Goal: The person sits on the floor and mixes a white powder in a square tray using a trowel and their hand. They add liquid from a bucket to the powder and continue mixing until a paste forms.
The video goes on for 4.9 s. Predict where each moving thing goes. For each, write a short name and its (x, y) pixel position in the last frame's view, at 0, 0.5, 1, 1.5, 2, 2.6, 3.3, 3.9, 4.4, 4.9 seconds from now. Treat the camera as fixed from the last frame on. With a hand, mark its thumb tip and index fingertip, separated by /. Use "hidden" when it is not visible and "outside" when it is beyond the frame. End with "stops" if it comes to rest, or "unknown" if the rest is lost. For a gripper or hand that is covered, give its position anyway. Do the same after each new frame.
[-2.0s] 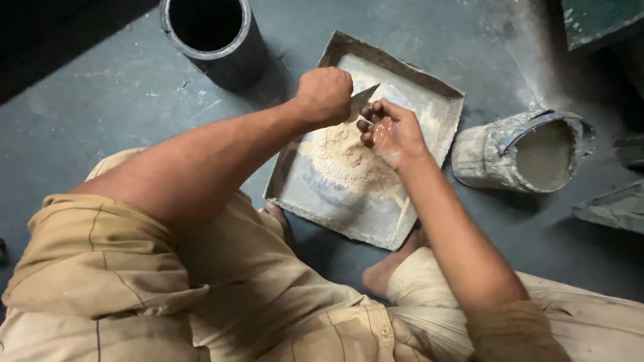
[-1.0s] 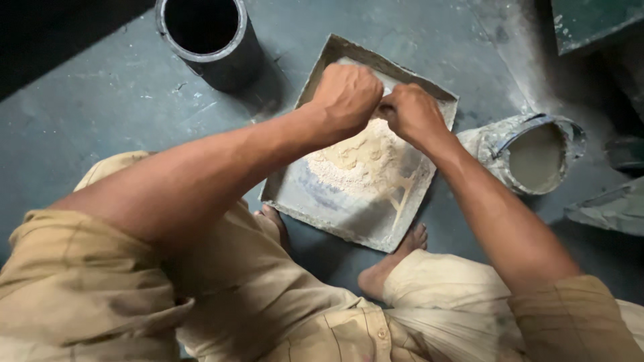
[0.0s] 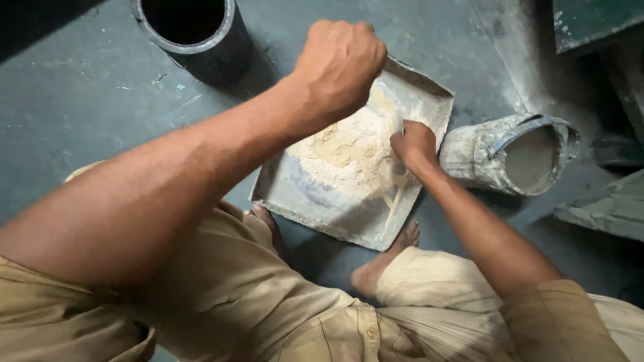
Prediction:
small flat metal scraper blade: (399, 127) (385, 133) (309, 169) (338, 149) hidden hidden (317, 174) (394, 157) (350, 168) hidden
left hand: (356, 70)/(358, 69) (352, 71)/(355, 69) (351, 67)/(355, 66) (356, 70)/(357, 66) (351, 75)/(352, 72) (351, 76)/(350, 71) (356, 73)/(350, 71) (364, 74)/(368, 69) (367, 76)/(359, 74) (361, 83)/(350, 77)
right hand: (397, 137)/(399, 137) (384, 145)/(382, 141) (317, 169)/(311, 170) (330, 133)/(324, 108) (314, 120)/(315, 92) (344, 93)/(349, 75) (325, 177)/(322, 178) (393, 167)/(391, 159) (356, 152)/(354, 153) (359, 125)/(351, 120)

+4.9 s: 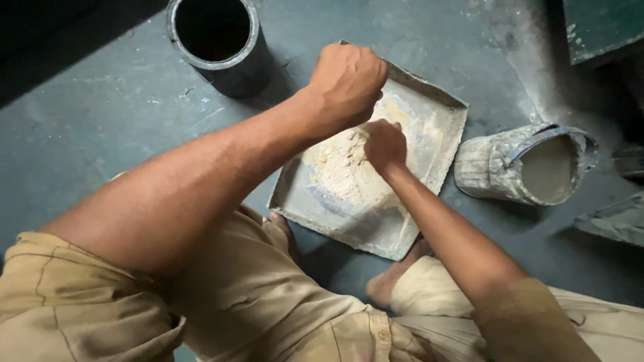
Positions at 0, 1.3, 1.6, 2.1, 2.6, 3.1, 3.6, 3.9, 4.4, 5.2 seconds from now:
small flat metal scraper blade: hidden (378, 189) (401, 186) (415, 191) (415, 191) (415, 191) (415, 191) (415, 191) (405, 191) (404, 171)
left hand: (374, 95)/(363, 90) (372, 98)/(355, 89) (373, 101)/(355, 93) (367, 105)/(342, 100) (366, 100)/(341, 93) (358, 77)/(358, 76) (362, 80)/(365, 80) (359, 83)/(359, 84) (354, 88)/(354, 87) (358, 79)/(359, 76)
right hand: (371, 136)/(364, 131) (385, 187)/(380, 184) (409, 195)/(398, 184) (495, 170)/(486, 164) (547, 147)/(530, 147) (579, 118)/(585, 131) (377, 125)/(381, 136) (386, 116)/(385, 134) (402, 204)/(389, 169) (401, 171)/(401, 162)

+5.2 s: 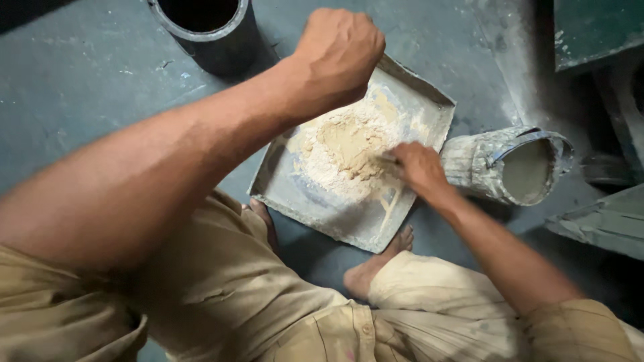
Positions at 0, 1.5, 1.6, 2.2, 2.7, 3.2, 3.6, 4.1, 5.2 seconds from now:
small flat metal scraper blade: (389, 165) (311, 169) (326, 153) (314, 151) (347, 143) (333, 158) (388, 166) (332, 173) (386, 140)
left hand: (352, 64)/(354, 61) (342, 76)/(342, 74) (345, 77)/(345, 73) (348, 79)/(349, 78) (345, 82)/(346, 80) (350, 79)/(349, 78) (374, 86)/(376, 83) (355, 88)/(353, 89) (343, 93)/(344, 93)
right hand: (386, 165)/(387, 156) (323, 174)/(318, 174) (338, 170)/(332, 166) (312, 145)/(306, 127) (344, 160)/(343, 147) (338, 175)/(335, 170) (384, 174)/(382, 164) (344, 157)/(340, 160) (390, 139)/(384, 132)

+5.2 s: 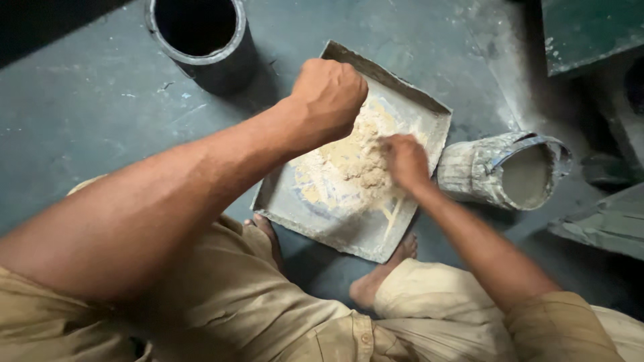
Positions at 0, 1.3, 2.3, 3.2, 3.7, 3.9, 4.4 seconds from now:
small flat metal scraper blade: (384, 149) (358, 143) (389, 166) hidden hidden (370, 158) (362, 210)
right hand: (388, 148)/(382, 141) (364, 152)/(359, 145) (399, 149)/(398, 150) (381, 117)/(381, 114) (400, 140)/(400, 141) (374, 162)/(376, 164) (369, 192)/(374, 198)

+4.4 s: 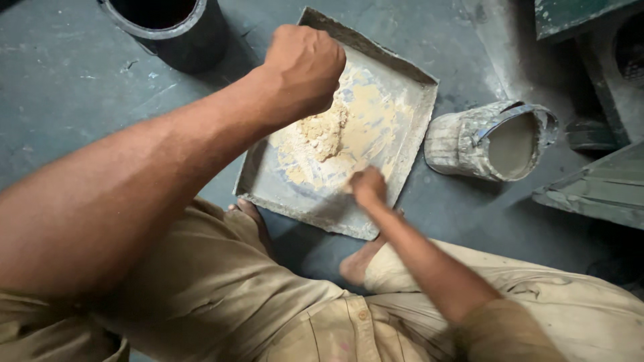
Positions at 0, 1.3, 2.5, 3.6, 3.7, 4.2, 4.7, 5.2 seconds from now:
small flat metal scraper blade: (349, 187) hidden (342, 163) (346, 95) (340, 93) (350, 122) (360, 148) (368, 172)
right hand: (356, 169)/(361, 175) (301, 97)/(308, 81) (346, 176)/(338, 169) (349, 107)/(346, 109) (337, 103)/(333, 103) (330, 119)/(331, 121) (292, 131)/(290, 120) (367, 167)/(372, 168)

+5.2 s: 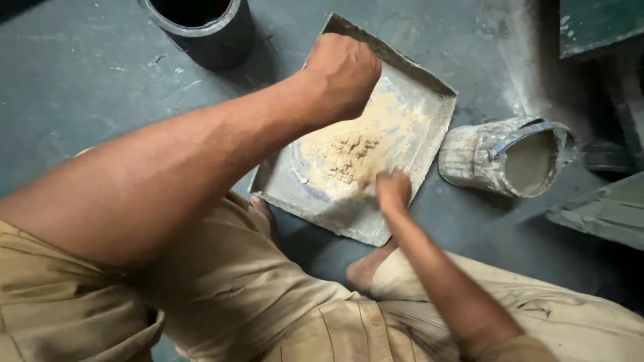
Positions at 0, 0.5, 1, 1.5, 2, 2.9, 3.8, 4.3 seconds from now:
small flat metal scraper blade: (380, 179) (358, 148) (338, 170) (374, 129) (367, 183) hidden (348, 155) (392, 193)
left hand: (352, 86)/(351, 83) (344, 87)/(344, 83) (347, 88)/(344, 86) (346, 94)/(333, 84) (347, 100)/(333, 88) (338, 107)/(320, 93) (336, 102)/(320, 87) (333, 101)/(317, 89)
right hand: (379, 173)/(385, 175) (364, 139)/(361, 140) (340, 191)/(329, 173) (374, 136)/(369, 135) (371, 183)/(367, 178) (367, 126)/(365, 124) (345, 158)/(349, 154) (398, 191)/(384, 181)

